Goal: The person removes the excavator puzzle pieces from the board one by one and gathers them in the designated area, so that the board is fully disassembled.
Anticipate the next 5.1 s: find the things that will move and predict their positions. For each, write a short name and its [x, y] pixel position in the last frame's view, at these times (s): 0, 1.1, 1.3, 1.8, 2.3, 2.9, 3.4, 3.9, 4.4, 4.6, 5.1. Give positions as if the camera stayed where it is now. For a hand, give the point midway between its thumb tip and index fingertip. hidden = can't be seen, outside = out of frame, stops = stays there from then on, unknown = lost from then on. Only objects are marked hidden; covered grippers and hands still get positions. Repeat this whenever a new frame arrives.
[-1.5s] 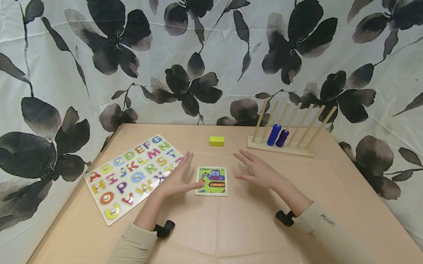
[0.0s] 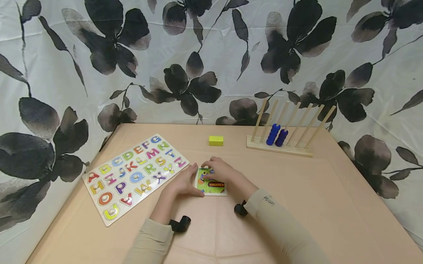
green corner jigsaw piece with excavator arm: [202, 173] [202, 173] [202, 173] [202, 172] [203, 170] [206, 169] [217, 169] [237, 168] [245, 169] stops
right hand: [200, 173] [200, 174] [200, 174] [200, 174] [200, 173] [203, 171] [216, 169] [237, 168] [244, 169] stops

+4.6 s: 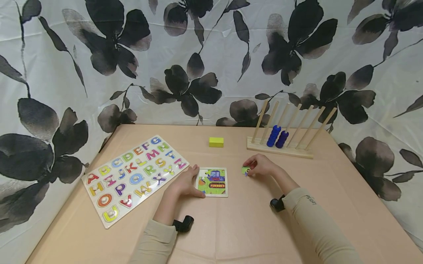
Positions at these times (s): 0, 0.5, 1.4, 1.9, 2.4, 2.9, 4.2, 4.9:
right hand: [245, 171] [242, 170] [220, 172] [209, 173] [207, 175] [207, 176] [210, 174] [213, 173]

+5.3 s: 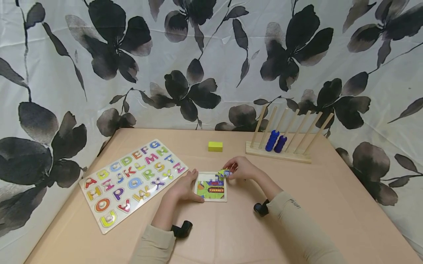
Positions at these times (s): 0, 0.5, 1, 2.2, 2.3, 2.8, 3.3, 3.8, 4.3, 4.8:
jigsaw piece with blue cab window: [224, 173] [241, 173] [256, 175] [258, 176] stops
right hand: [224, 175] [241, 175] [257, 177] [261, 176] [260, 175] [246, 173] [230, 173] [220, 178] [217, 180] [217, 181]

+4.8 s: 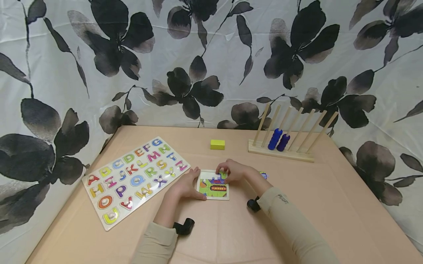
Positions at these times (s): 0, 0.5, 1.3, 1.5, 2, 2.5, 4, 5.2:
green corner jigsaw piece with cab edge: [223, 176] [223, 176] [222, 176] [222, 175] [237, 175] [261, 176] [277, 176] [278, 178]
right hand: [219, 179] [218, 179] [220, 177] [221, 177] [237, 177] [262, 177] [276, 176] [224, 180]

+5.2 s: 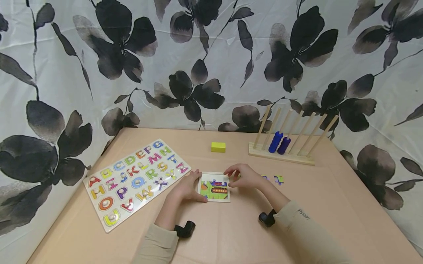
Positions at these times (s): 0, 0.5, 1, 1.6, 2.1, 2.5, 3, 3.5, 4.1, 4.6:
green jigsaw piece with orange bucket: [205, 187] [205, 187] [205, 187] [205, 187] [205, 187] [206, 186] [207, 186] [222, 183] [244, 184] [250, 187]
right hand: [225, 181] [210, 184] [206, 187] [206, 188] [206, 187] [206, 187] [208, 187] [222, 183] [247, 186] [252, 190]

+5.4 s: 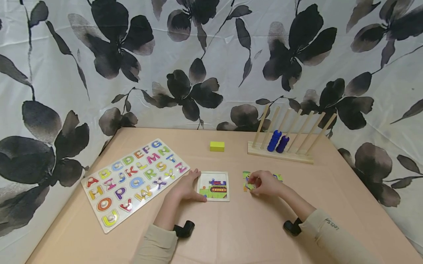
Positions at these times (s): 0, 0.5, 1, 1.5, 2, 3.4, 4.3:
purple and red jigsaw piece: [213, 186] [213, 186] [213, 186] [213, 186] [214, 184] [215, 183] [251, 183]
right hand: [250, 189] [238, 186] [223, 184] [213, 185] [211, 187] [214, 185] [253, 186]

